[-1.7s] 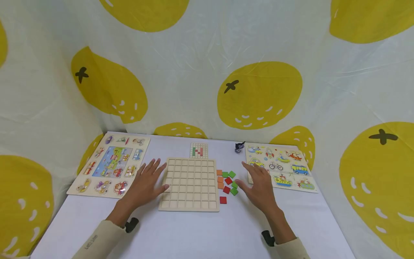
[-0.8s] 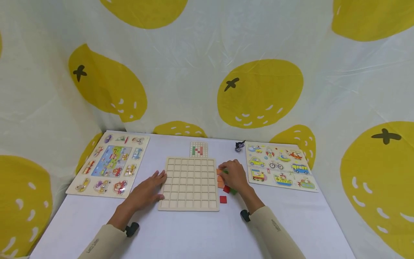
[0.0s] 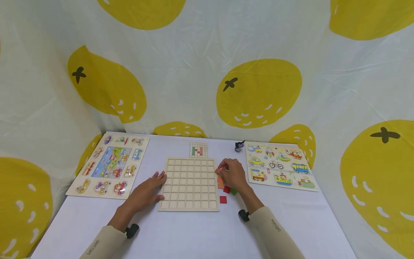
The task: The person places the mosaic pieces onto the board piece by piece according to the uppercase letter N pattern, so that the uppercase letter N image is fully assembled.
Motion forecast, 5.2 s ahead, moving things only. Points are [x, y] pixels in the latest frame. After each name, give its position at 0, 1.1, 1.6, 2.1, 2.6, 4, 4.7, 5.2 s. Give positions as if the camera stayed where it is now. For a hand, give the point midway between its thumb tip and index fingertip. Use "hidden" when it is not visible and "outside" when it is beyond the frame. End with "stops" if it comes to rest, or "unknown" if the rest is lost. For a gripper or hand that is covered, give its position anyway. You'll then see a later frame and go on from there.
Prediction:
orange square tile: [218, 171] [198, 175] stops
orange square tile: [220, 179] hidden hidden [220, 179] [221, 179] [197, 181] stops
right hand: [222, 171] [202, 174] [214, 174] [223, 179] [224, 179] [203, 182] [223, 184] [224, 186]

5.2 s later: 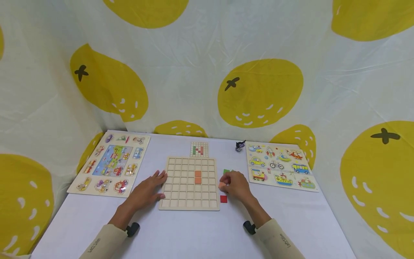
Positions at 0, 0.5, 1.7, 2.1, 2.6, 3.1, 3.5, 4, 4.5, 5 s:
orange square tile: [222, 185] [217, 183] [197, 188] stops
red square tile: [224, 199] [224, 199] [224, 199] [224, 199] [224, 198] [225, 198] [226, 196] [212, 194] [200, 194] [197, 195]
right hand: [224, 186] [220, 181] [202, 188] [212, 184] [226, 197] [226, 201] [228, 197] [217, 193] [205, 193] [203, 196]

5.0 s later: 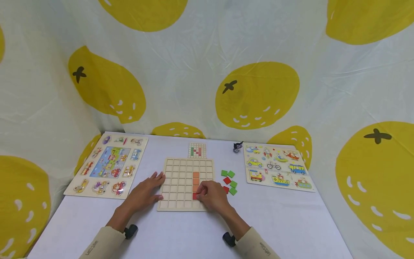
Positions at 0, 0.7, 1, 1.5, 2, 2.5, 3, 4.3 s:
red square tile: [226, 190] [226, 190] [225, 189] [223, 192] [218, 190] [199, 190] [192, 188] [188, 189]
right hand: [201, 197] [222, 191] [229, 191] [224, 193] [221, 192] [204, 191] [197, 187] [227, 176]

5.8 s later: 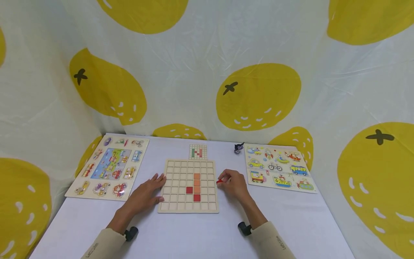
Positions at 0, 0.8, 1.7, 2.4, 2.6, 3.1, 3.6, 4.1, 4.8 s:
red square tile: [220, 181] [190, 188] [182, 183] stops
green square tile: [225, 174] [225, 174] [225, 174] [225, 174] [225, 174] [224, 176] [215, 177] [191, 183] [179, 179]
right hand: [222, 183] [195, 188] [188, 183] [217, 175] [226, 175] [227, 177] [220, 177] [196, 184] [184, 179]

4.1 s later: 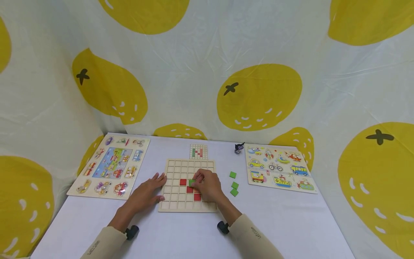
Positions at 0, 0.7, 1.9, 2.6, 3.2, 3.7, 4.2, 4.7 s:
green square tile: [191, 183] [180, 178] [177, 175] stops
green square tile: [233, 175] [233, 175] [233, 175] [233, 175] [229, 175] [223, 177] [204, 179] [186, 182]
right hand: [196, 183] [185, 178] [198, 175] [235, 175] [233, 178] [226, 177] [209, 178] [190, 181]

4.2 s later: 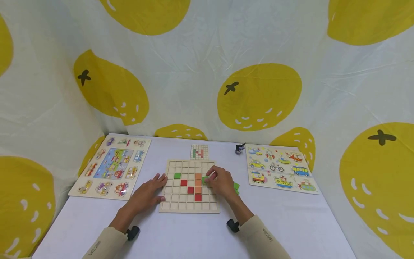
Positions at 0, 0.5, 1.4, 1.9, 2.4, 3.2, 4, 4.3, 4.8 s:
green square tile: [205, 180] [187, 182] [176, 182] stops
green square tile: [237, 186] [237, 186] [237, 186] [237, 186] [236, 186] [236, 186] [233, 187] [230, 185] [210, 187]
right hand: [210, 179] [191, 182] [181, 183] [191, 182] [219, 183] [241, 188] [239, 189] [233, 185] [215, 186]

